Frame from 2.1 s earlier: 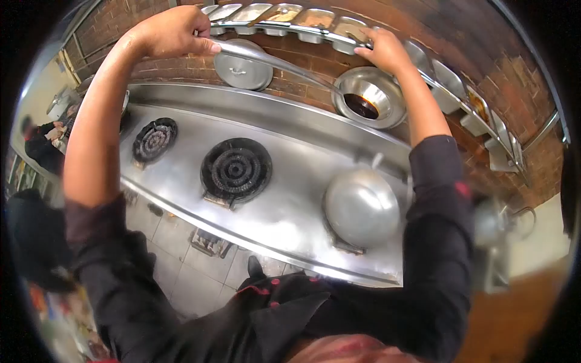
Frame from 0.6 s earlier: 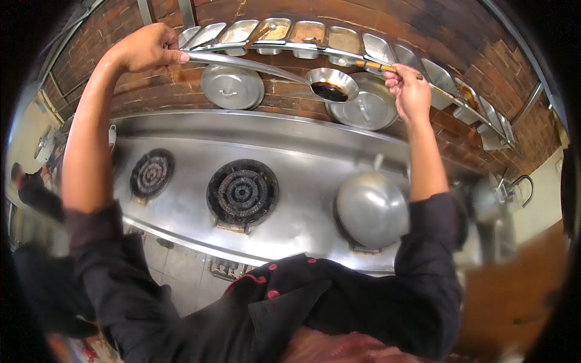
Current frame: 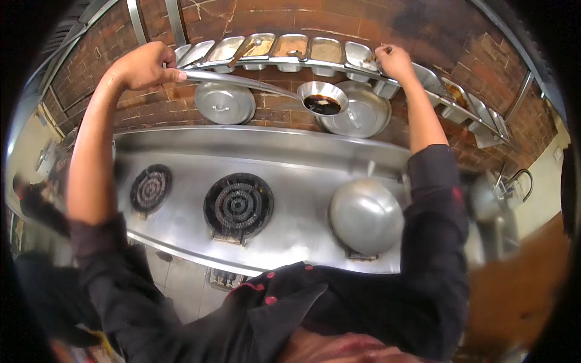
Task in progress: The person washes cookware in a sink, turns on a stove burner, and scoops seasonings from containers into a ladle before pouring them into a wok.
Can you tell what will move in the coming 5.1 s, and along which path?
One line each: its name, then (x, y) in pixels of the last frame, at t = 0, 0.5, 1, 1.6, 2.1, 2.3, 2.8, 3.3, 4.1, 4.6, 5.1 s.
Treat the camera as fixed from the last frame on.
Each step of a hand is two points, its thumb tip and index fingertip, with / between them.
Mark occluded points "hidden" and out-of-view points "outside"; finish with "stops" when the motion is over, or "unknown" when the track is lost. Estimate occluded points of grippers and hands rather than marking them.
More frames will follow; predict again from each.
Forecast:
long-handled steel ladle: (263, 86) (270, 84) (266, 81) (260, 86) (232, 95) (191, 108) (137, 123) (121, 118) (121, 106) (119, 108) (116, 107)
small wooden-handled seasoning spoon: (373, 59) (383, 61) (373, 59) (374, 61) (366, 61) (360, 62) hidden hidden hidden hidden hidden
small wooden-handled seasoning spoon: (197, 61) (197, 61) (197, 61) (197, 61) (197, 61) (197, 61) (199, 62) (215, 48) (208, 47) (217, 44) (216, 51)
left hand: (182, 78)/(165, 76) (191, 73)/(173, 72) (187, 70)/(168, 72) (185, 78)/(166, 78) (163, 92)/(144, 92) (136, 108)/(121, 107) (102, 126)/(95, 122) (91, 125)/(86, 123) (89, 112)/(81, 115) stops
right hand: (379, 48)/(381, 50) (402, 59)/(396, 61) (378, 55)/(378, 54) (396, 57)/(390, 60) (367, 59)/(368, 55) (355, 65)/(358, 55) (178, 72)/(185, 59) (203, 43)/(207, 45) (192, 45)/(198, 43) (206, 40)/(209, 41) (203, 45)/(210, 46)

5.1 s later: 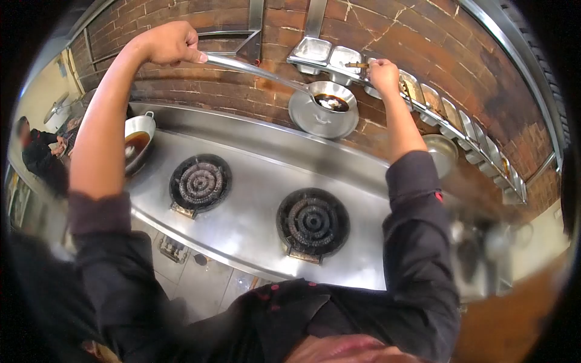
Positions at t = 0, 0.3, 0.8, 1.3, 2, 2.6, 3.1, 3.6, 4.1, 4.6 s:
long-handled steel ladle: (276, 78) (272, 78) (288, 77) (290, 76) (293, 82) (311, 89) (402, 213) (428, 278) (442, 280) (442, 276)
small wooden-handled seasoning spoon: (360, 65) (374, 62) (391, 81) (403, 79) (401, 76) (396, 79) hidden hidden hidden hidden
left hand: (204, 58)/(183, 56) (199, 59)/(178, 56) (213, 53)/(191, 50) (216, 51)/(195, 46) (222, 54)/(198, 50) (236, 56)/(213, 48) (371, 189)/(362, 175) (412, 292)/(411, 292) (369, 316)/(364, 314) (335, 335)/(333, 333)
right hand: (373, 61)/(374, 64) (390, 63)/(388, 64) (406, 76)/(405, 79) (424, 80)/(420, 81) (418, 76)/(415, 79) (401, 80)/(404, 69) (351, 280)/(348, 278) (408, 288)/(402, 289) (434, 305)/(433, 307) (444, 308)/(444, 303)

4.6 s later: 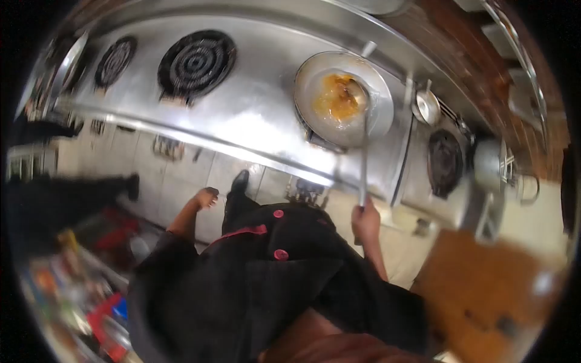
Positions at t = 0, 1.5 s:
long-handled steel ladle: (365, 145) outside
left hand: (218, 199)/(221, 197) outside
right hand: (359, 205)/(363, 196) (289, 318)/(275, 315)

